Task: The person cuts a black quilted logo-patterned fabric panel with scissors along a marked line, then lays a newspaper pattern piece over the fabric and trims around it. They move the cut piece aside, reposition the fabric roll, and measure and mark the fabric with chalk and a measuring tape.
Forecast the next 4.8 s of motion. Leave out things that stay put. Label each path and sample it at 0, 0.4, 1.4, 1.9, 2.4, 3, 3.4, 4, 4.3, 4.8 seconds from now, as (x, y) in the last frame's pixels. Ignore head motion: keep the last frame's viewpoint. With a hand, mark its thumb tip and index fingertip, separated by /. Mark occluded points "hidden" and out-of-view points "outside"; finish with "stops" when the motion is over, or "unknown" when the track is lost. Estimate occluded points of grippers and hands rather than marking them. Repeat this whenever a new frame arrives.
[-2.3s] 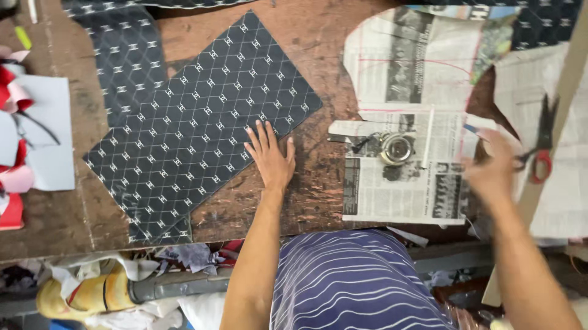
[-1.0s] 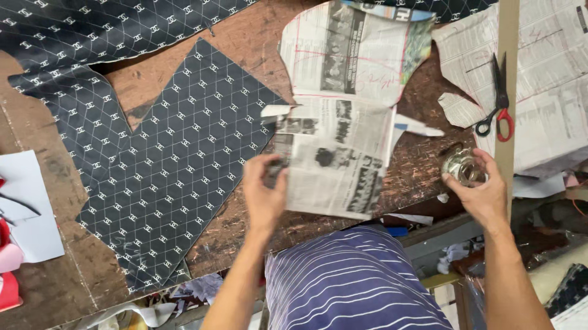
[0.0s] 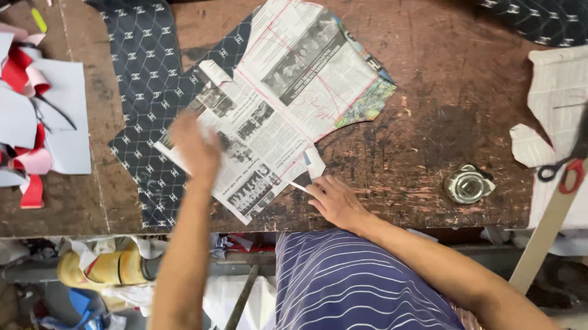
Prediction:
black logo-patterned fabric panel: (170, 151) (170, 151) (239, 129) (264, 148) stops
newspaper pattern piece with red lines: (274, 108) (258, 112) (215, 127) (239, 139) (253, 139) (261, 137) (258, 136) stops
white marking pencil: (301, 188) (316, 186) (464, 128) stops
left hand: (214, 126)/(199, 110) (285, 136)/(268, 111) (285, 152)/(270, 121) (331, 154)/(334, 134) (362, 159)/(364, 129) (368, 161)/(359, 123) (359, 149)/(349, 110) (360, 151)/(351, 109) (357, 142)/(348, 101) (359, 144)/(343, 97)
right hand: (313, 203)/(312, 188) (330, 195)/(328, 189) (343, 137)/(341, 115) (342, 178)/(361, 149) (363, 191)/(375, 169) (354, 208)/(356, 185) stops

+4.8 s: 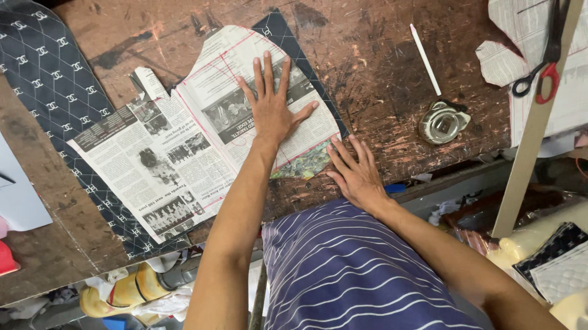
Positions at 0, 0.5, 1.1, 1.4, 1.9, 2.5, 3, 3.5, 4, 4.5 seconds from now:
left hand: (319, 107)/(288, 60) (322, 107)/(283, 56) (318, 100)/(273, 47) (316, 98)/(294, 64) (335, 134)/(301, 78) stops

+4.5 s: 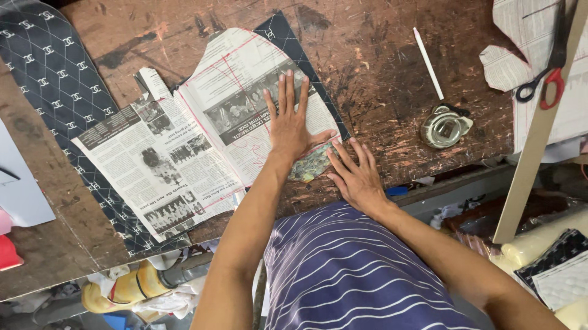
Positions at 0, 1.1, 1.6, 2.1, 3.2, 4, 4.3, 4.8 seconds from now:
scissors with red and black handles: (553, 65) (553, 65) (552, 65) (548, 67) (360, 174) (357, 173) (358, 173) (357, 168)
right hand: (331, 176)/(329, 152) (330, 177)/(328, 151) (530, 93)/(565, 71) (528, 87)/(550, 61) (353, 208)/(359, 197) (347, 201)/(356, 193) stops

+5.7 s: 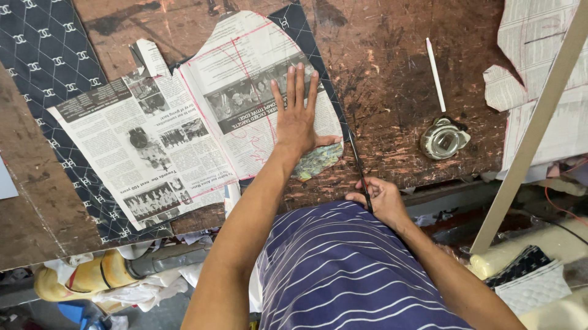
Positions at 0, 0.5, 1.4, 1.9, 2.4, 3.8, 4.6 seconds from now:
scissors with red and black handles: (359, 167) (357, 146) (359, 142) (359, 136) (356, 130) (349, 106) (343, 90)
left hand: (339, 144)/(311, 72) (339, 143)/(313, 72) (339, 146)/(314, 73) (340, 146)/(314, 73) (338, 146)/(311, 79) (325, 110)/(303, 52) (322, 116)/(292, 39)
right hand: (349, 197)/(357, 190) (347, 176)/(354, 167) (349, 170)/(357, 162) (348, 164)/(356, 156) (346, 156)/(354, 148) (341, 136)/(349, 129) (339, 122)/(349, 114)

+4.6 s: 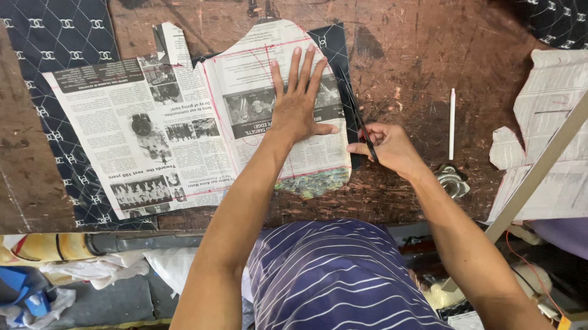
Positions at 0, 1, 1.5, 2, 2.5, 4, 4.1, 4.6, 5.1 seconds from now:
scissors with red and black handles: (360, 119) (359, 100) (359, 95) (358, 88) (359, 86) (358, 81) (359, 86) (388, 139) (371, 125)
right hand: (350, 150)/(360, 144) (354, 136)/(361, 127) (356, 129)/(362, 120) (354, 122)/(363, 113) (354, 119)/(364, 110) (356, 116)/(363, 109) (352, 120)/(358, 114) (387, 168)/(389, 161) (364, 154)/(368, 144)

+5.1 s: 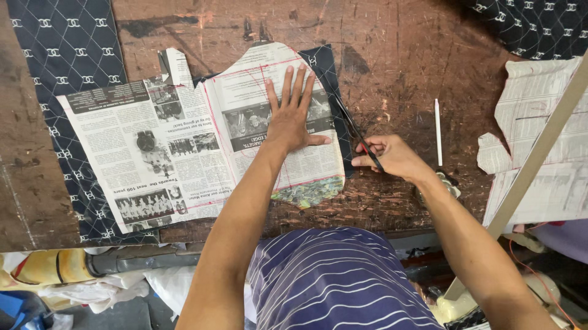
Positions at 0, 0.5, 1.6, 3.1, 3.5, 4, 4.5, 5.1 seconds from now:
black logo-patterned fabric panel: (221, 147) (221, 147) (221, 147) (221, 147) (221, 147) (221, 147) (221, 147) (221, 166)
newspaper pattern piece with red lines: (208, 139) (208, 139) (208, 139) (181, 125) (182, 117) (187, 104) (142, 47) (117, 105)
white marking pencil: (438, 132) (438, 132) (438, 132) (438, 132) (438, 132) (440, 124) (441, 141) (356, 162)
scissors with red and black handles: (360, 137) (358, 128) (352, 123) (389, 187) stops
left hand: (328, 150)/(310, 74) (328, 150)/(310, 74) (326, 150)/(308, 75) (293, 149)/(281, 113) (203, 143)/(160, 132) (177, 105)/(174, 100) (92, 83)/(81, 71) (87, 185)/(75, 175)
right hand: (355, 164)/(359, 154) (353, 155)/(357, 149) (350, 151)/(353, 143) (380, 217)/(399, 201) (440, 148)/(454, 138) (439, 137)/(449, 119) (431, 159)/(436, 147) (333, 155)/(352, 152)

